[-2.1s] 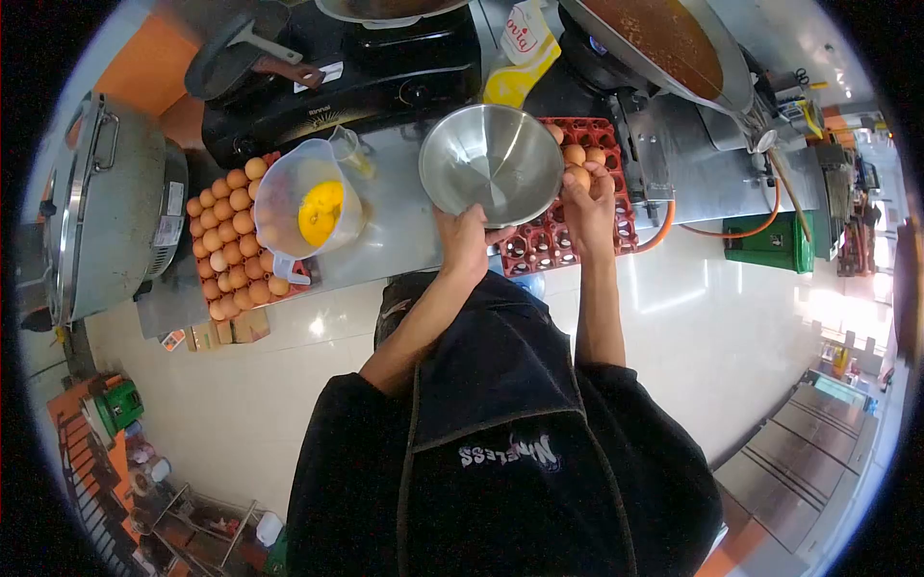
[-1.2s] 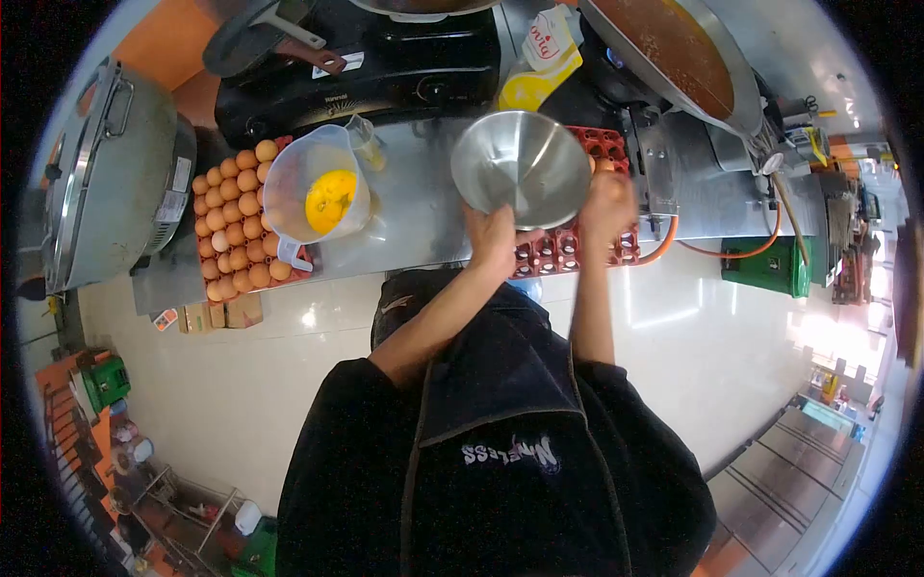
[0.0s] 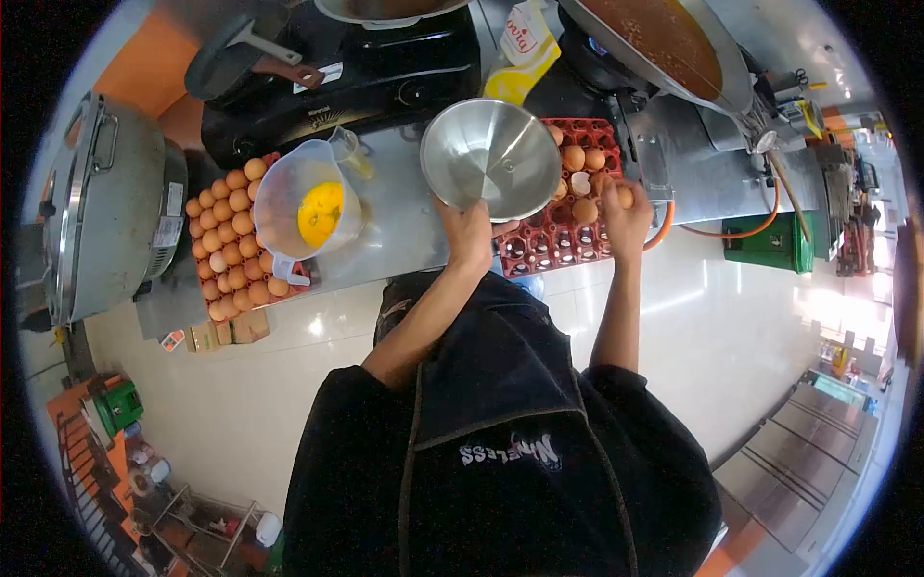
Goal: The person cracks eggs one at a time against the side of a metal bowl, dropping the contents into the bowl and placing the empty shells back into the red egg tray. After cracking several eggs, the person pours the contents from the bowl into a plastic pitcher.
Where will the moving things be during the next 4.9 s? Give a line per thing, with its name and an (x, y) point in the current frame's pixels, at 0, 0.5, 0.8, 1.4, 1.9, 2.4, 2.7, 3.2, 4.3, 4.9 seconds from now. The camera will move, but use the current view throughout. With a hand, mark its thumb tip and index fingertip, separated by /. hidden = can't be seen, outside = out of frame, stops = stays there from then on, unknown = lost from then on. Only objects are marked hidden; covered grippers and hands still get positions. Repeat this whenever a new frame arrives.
stainless steel mixing bowl: (491, 160) (502, 165) (516, 164) (517, 174) (519, 178) (523, 188) (524, 191) (520, 183) (531, 172) (539, 176)
brown egg: (624, 196) (640, 181) (607, 179) (553, 151) (532, 154) (620, 154) (624, 174) (616, 179) (631, 183) (552, 215)
left hand: (487, 197)/(452, 174) (498, 203)/(466, 177) (514, 206)/(482, 178) (511, 208)/(476, 181) (509, 214)/(468, 182) (498, 226)/(476, 197) (496, 232)/(483, 204) (496, 224)/(485, 195) (494, 208)/(480, 170) (503, 217)/(481, 170)
right hand: (605, 179)/(609, 178) (626, 160)/(626, 162) (599, 157)/(599, 160) (536, 149)/(550, 133) (512, 156)/(529, 141) (628, 122)/(604, 130) (635, 146)/(609, 153) (621, 149)/(601, 153) (637, 155)/(622, 153) (545, 228)/(543, 209)

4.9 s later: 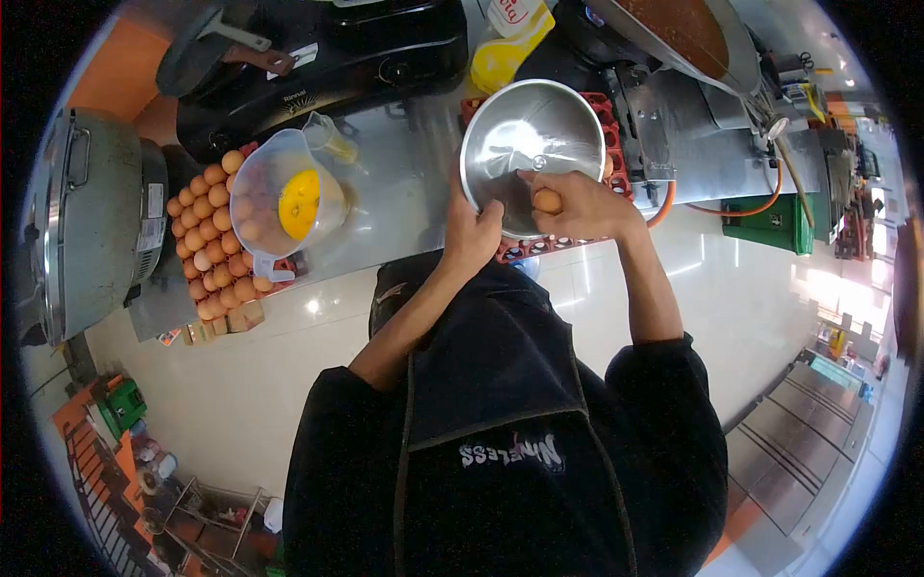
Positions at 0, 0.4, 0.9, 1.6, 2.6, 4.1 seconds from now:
stainless steel mixing bowl: (533, 157) (527, 160) (517, 159) (496, 155) (515, 162) (415, 148)
brown egg: (547, 201) (553, 216) (612, 196) (599, 234) (499, 160) (589, 128)
left hand: (494, 202)/(468, 151) (489, 206)/(461, 156) (482, 201)/(454, 154) (467, 198)/(446, 164) (488, 202)/(469, 167) (385, 202)/(373, 161)
right hand: (540, 215)/(537, 193) (549, 240)/(540, 213) (602, 210)/(601, 195) (586, 230)/(592, 219) (483, 162)/(504, 149) (580, 121)/(587, 103)

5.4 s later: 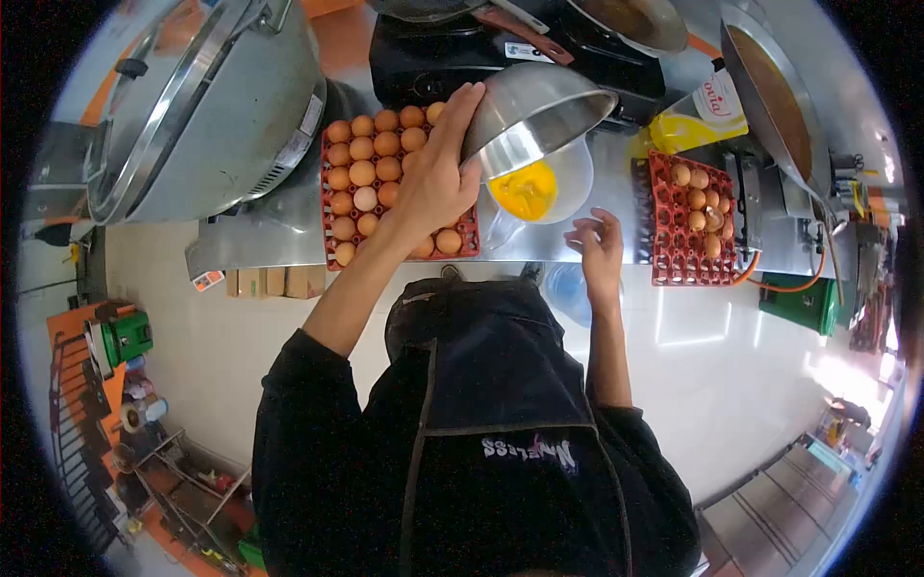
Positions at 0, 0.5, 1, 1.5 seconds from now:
stainless steel mixing bowl: (534, 120) (497, 104) (508, 120) (413, 133)
translucent plastic pitcher: (539, 176) (540, 178) (552, 185) (595, 180)
left hand: (468, 154)/(475, 84) (459, 154)/(427, 85) (470, 162)/(479, 150) (386, 190)/(390, 173)
right hand: (582, 221)/(591, 208) (513, 235)/(509, 226) (523, 231)/(538, 230) (596, 242)/(604, 240)

